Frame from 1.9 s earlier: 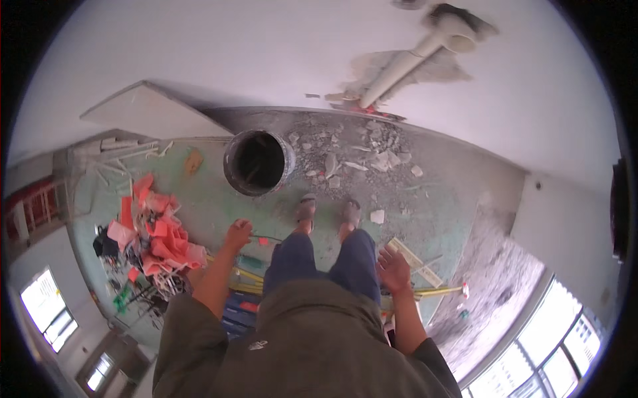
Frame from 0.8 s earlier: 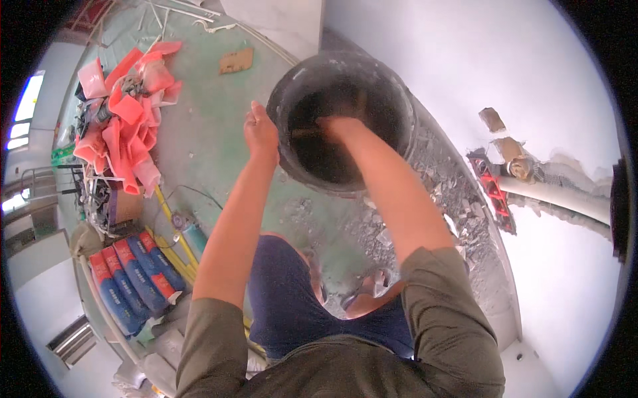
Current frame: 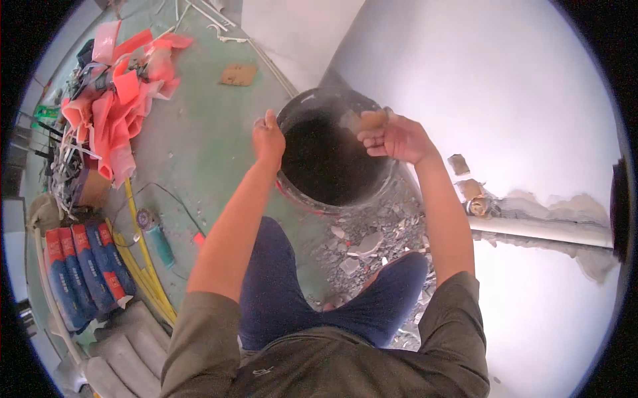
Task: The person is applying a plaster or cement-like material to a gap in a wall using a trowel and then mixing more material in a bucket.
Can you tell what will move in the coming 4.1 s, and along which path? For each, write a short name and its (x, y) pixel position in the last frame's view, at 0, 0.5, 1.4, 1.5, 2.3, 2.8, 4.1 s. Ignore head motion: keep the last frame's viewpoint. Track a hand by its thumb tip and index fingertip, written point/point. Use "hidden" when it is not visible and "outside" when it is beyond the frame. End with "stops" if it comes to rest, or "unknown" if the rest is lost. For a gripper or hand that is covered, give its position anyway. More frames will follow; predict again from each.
cleaver-shaped brick trowel with wooden handle: (359, 121) (376, 151) (429, 208) (435, 216) (430, 256) (413, 215) (373, 166)
flat trowel with bent neck and wooden handle: (360, 148) (360, 148) (360, 148) (360, 148) (344, 140) (331, 153) (329, 165)
left hand: (268, 112)/(273, 122) (271, 110)/(269, 120) (308, 112)/(299, 106) (331, 121)/(324, 114) (348, 131)/(345, 116) (294, 132)/(293, 132) (316, 197)/(300, 188)
right hand: (388, 116)/(366, 121) (434, 159)/(408, 150) (454, 251)/(432, 227) (456, 258)/(436, 236) (440, 312)/(421, 282) (425, 258)/(406, 239) (361, 180)/(356, 172)

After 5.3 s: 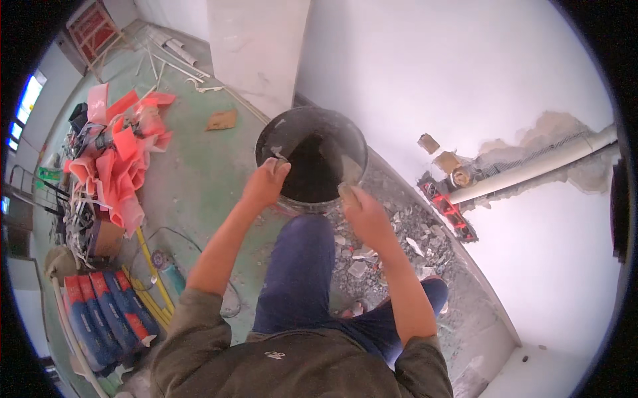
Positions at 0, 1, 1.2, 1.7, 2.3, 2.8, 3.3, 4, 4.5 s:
cleaver-shaped brick trowel with wooden handle: (348, 173) (373, 185) (338, 193) (354, 160) (359, 166) (330, 190) (346, 175) (333, 169) (352, 171)
flat trowel with bent neck and wooden handle: (284, 149) (292, 151) (291, 157) (291, 169) (296, 168) (296, 171) (283, 164) (271, 166) (297, 161)
left hand: (288, 167)/(277, 166) (285, 158)/(284, 172) (287, 160)/(286, 173) (287, 177)/(286, 188) (273, 171)/(283, 180) (275, 179)/(287, 189) (263, 176)/(275, 183) (250, 167)/(262, 181) (284, 157)/(279, 174)
right hand: (349, 205)/(349, 188) (374, 218)/(374, 193) (349, 236)/(348, 213) (355, 186)/(354, 175) (358, 196)/(362, 180) (332, 229)/(335, 208) (347, 208)/(350, 194) (358, 202)/(347, 183) (381, 208)/(369, 190)

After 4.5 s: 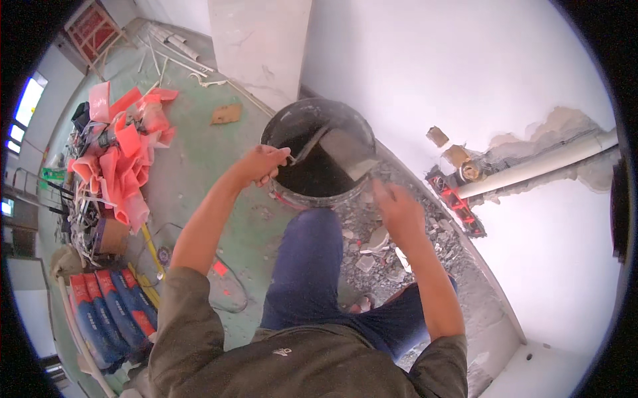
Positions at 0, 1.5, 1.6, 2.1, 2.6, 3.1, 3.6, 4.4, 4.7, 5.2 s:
cleaver-shaped brick trowel with wooden handle: (360, 164) (370, 167) (373, 170) (359, 156) (479, 192) (455, 276) (406, 185) (409, 189) (437, 223) (430, 275)
flat trowel with bent neck and wooden handle: (303, 154) (306, 150) (305, 154) (305, 164) (264, 153) (271, 161) stops
left hand: (289, 150)/(284, 167) (290, 158)/(291, 157) (282, 154)/(290, 160) (269, 159)/(283, 170) (229, 140)/(243, 140) (215, 166)/(226, 170) (361, 179)/(363, 164) (365, 183)/(364, 162) (362, 186)/(360, 165) (359, 180)/(358, 161)
right hand: (390, 202)/(378, 183) (378, 199)/(376, 188) (376, 205)/(379, 186) (355, 185)/(358, 166) (470, 240)/(469, 231) (449, 289)/(451, 287) (417, 201)/(416, 200) (421, 210)/(421, 208) (444, 247)/(443, 243) (433, 293)/(435, 290)

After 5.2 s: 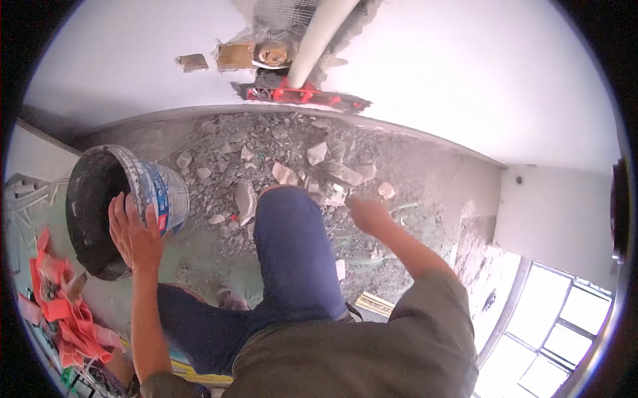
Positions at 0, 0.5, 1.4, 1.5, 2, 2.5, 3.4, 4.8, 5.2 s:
cleaver-shaped brick trowel with wooden handle: (337, 189) (247, 107) (320, 142) (331, 152) (209, 120) (240, 131) (257, 128) (241, 118) (264, 118)
left hand: (146, 208)/(128, 195) (154, 207)/(133, 195) (156, 206)/(135, 194) stops
right hand: (353, 207)/(355, 200) (271, 121)/(272, 120) (346, 163)/(346, 161) (351, 171)/(353, 168) (226, 119)/(229, 119) (265, 135)/(268, 134) (279, 136)/(278, 132) (271, 125)/(267, 122) (285, 130)/(286, 129)

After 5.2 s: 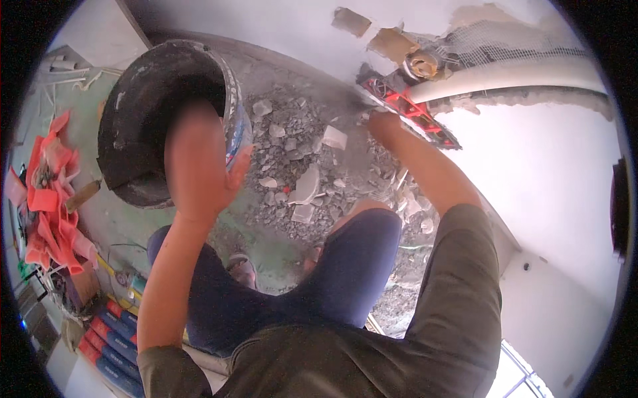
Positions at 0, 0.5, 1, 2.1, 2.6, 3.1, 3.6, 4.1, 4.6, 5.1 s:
cleaver-shaped brick trowel with wooden handle: (359, 107) (394, 163) (363, 115) (390, 131) (310, 73) (418, 142) (416, 136) (413, 144) (409, 143) (408, 141)
right hand: (373, 129)/(374, 128) (412, 189)/(411, 186) (374, 137)/(372, 127) (402, 155)/(399, 147) (326, 96)/(325, 93) (428, 167)/(428, 165) (414, 164)/(419, 153) (419, 172)/(420, 164) (411, 174)/(411, 169) (404, 170)/(409, 156)

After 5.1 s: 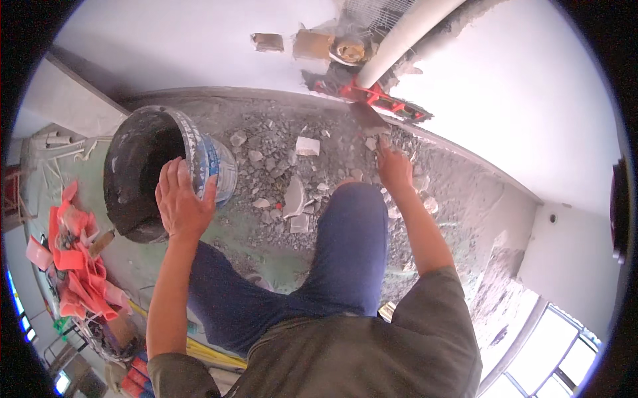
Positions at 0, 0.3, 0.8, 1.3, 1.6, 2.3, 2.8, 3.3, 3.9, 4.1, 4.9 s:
cleaver-shaped brick trowel with wooden handle: (376, 126) (373, 130) (368, 126) (372, 124) (366, 114) (362, 118) (360, 112) (358, 113) (362, 113) (363, 112) (361, 147)
right hand: (381, 156)/(382, 141) (376, 159)/(379, 144) (373, 155)/(374, 138) (371, 157)/(373, 141) (355, 145)/(359, 129) (366, 148)/(366, 135) (355, 148)/(363, 126) (350, 141)/(359, 128) (358, 149)/(365, 129) (358, 142)/(364, 125) (375, 165)/(375, 157)

